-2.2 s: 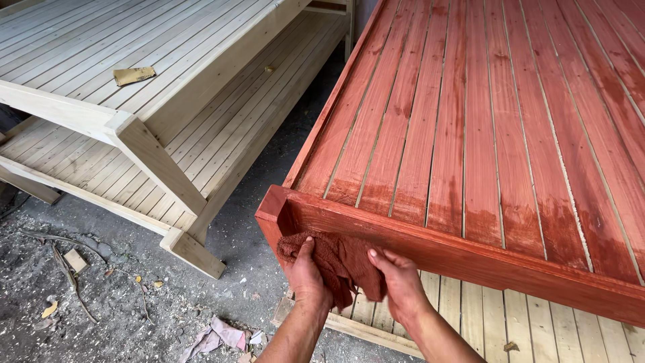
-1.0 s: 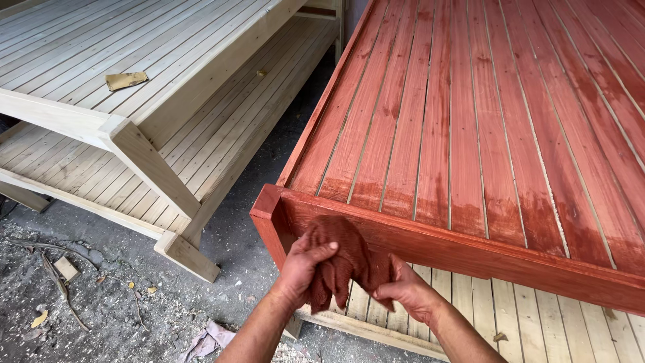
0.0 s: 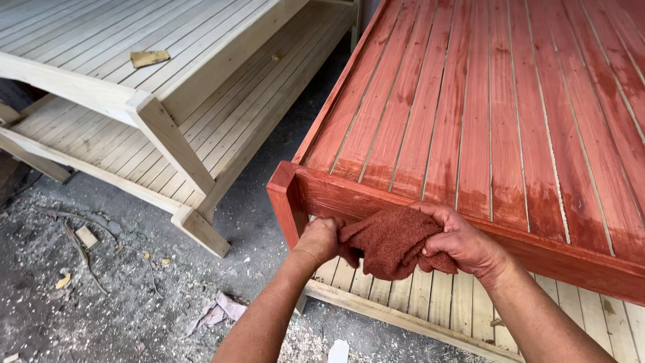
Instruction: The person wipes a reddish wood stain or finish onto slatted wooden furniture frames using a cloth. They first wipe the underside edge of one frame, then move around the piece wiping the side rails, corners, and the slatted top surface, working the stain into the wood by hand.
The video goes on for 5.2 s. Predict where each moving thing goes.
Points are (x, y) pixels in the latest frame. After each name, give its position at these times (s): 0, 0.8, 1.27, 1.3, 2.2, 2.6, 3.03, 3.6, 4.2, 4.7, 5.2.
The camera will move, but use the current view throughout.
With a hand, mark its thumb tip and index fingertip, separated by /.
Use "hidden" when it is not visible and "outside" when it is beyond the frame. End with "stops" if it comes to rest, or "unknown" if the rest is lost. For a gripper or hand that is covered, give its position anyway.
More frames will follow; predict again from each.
red-stained cloth rag: (391, 242) (384, 258) (378, 261) (376, 259) (391, 253) (392, 248) (351, 245) (379, 250) (419, 253) (446, 278) (342, 219)
left hand: (343, 254)/(340, 237) (344, 220)/(361, 214) (326, 225)/(329, 219) (324, 222)/(330, 217) (364, 210)/(359, 205) (357, 204)/(354, 203) (312, 204)/(300, 199) (346, 214)/(336, 199) (383, 219)/(384, 219) (438, 268)/(449, 262) (333, 198)/(322, 172)
right hand: (427, 248)/(401, 216) (407, 267)/(393, 241) (404, 270)/(383, 256) (404, 267)/(383, 254) (407, 259)/(390, 247) (411, 254)/(395, 250) (358, 257)/(354, 243) (384, 266)/(372, 257) (438, 266)/(424, 250) (456, 284)/(446, 273) (368, 253)/(371, 232)

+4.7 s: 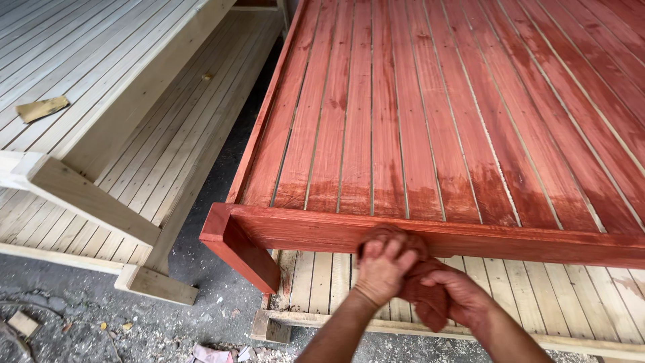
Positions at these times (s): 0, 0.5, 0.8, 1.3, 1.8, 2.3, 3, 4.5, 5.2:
red-stained cloth rag: (415, 276) (295, 244) (371, 241) (569, 285) outside (617, 277) outside outside (628, 311)
left hand: (405, 269)/(414, 259) (280, 224)/(261, 200) (375, 249)/(357, 214) (536, 294)/(575, 287) outside (602, 249)/(639, 238) outside outside (605, 243)/(635, 241)
right hand: (425, 280)/(414, 270) (331, 273)/(330, 249) (426, 266)/(438, 249) (615, 300)/(636, 300) outside outside/(616, 286) outside outside (642, 310)/outside

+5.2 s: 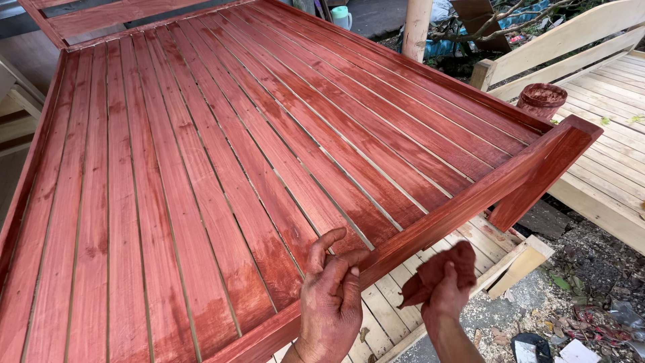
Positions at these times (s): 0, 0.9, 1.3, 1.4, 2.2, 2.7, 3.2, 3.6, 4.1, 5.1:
red-stained cloth rag: (441, 270) (510, 209) (525, 203) (526, 202) (458, 249) (467, 281) (525, 216) (537, 208) (565, 178) (552, 174)
left hand: (352, 270)/(366, 256) (428, 193)/(439, 183) (451, 196)/(459, 188) (450, 196)/(459, 187) (438, 220)/(450, 210) (445, 211)/(457, 202) (450, 186)/(461, 176) (460, 177)/(471, 165) (480, 172)/(492, 161) (481, 178)/(492, 168)
right hand: (446, 265)/(453, 255) (519, 193)/(524, 189) (535, 183)/(540, 178) (534, 185)/(541, 179) (459, 242)/(465, 231) (471, 263)/(466, 248) (525, 194)/(530, 188) (536, 189)/(536, 184) (571, 156)/(566, 148) (555, 165)/(565, 158)

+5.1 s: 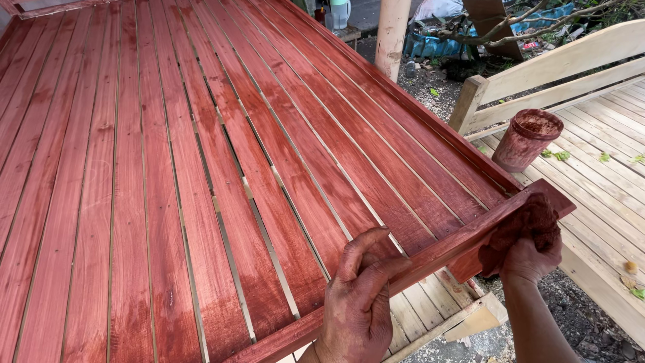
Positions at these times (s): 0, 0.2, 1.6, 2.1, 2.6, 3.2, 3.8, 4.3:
red-stained cloth rag: (520, 232) (512, 240) (468, 254) (332, 326) (348, 320) (366, 313) (386, 307) (375, 307)
left hand: (389, 274)/(404, 264) (387, 273)/(404, 262) (312, 322)/(330, 306) outside outside outside outside outside
right hand: (526, 222)/(538, 216) (517, 227)/(529, 223) (478, 257)/(485, 237) (330, 324)/(348, 304) outside (369, 302)/(388, 301) (381, 302)/(401, 296) (379, 290)/(398, 279)

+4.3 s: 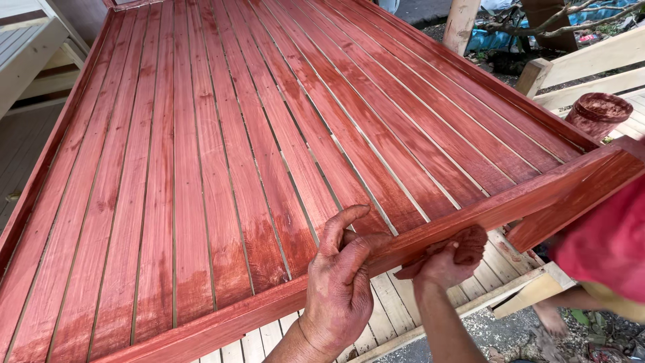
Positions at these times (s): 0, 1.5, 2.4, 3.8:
red-stained cloth rag: (451, 252) (506, 233) (258, 324) (564, 229)
left hand: (354, 265)/(386, 239) (351, 259)/(377, 234) outside (360, 245)/(372, 230)
right hand: (457, 236)/(474, 228) (507, 229)/(533, 219) (250, 327)/(271, 317) (561, 234)/(597, 225)

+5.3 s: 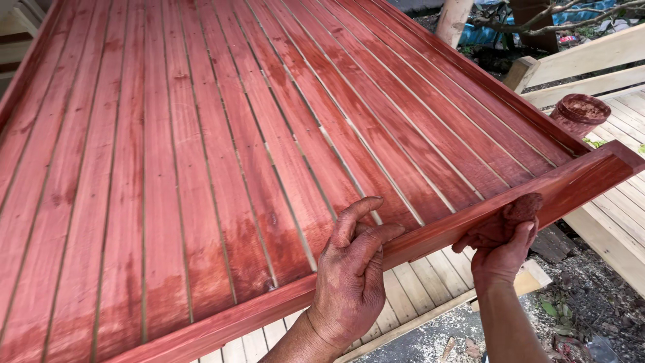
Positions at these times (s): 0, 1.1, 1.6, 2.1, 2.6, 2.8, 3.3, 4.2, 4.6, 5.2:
red-stained cloth rag: (502, 224) (285, 305) (236, 321) outside outside outside outside outside outside outside
left hand: (377, 241)/(397, 228) outside outside outside outside outside outside outside outside outside
right hand: (532, 220)/(519, 207) (276, 318)/(316, 290) (210, 337)/(260, 313) outside outside outside outside outside outside outside

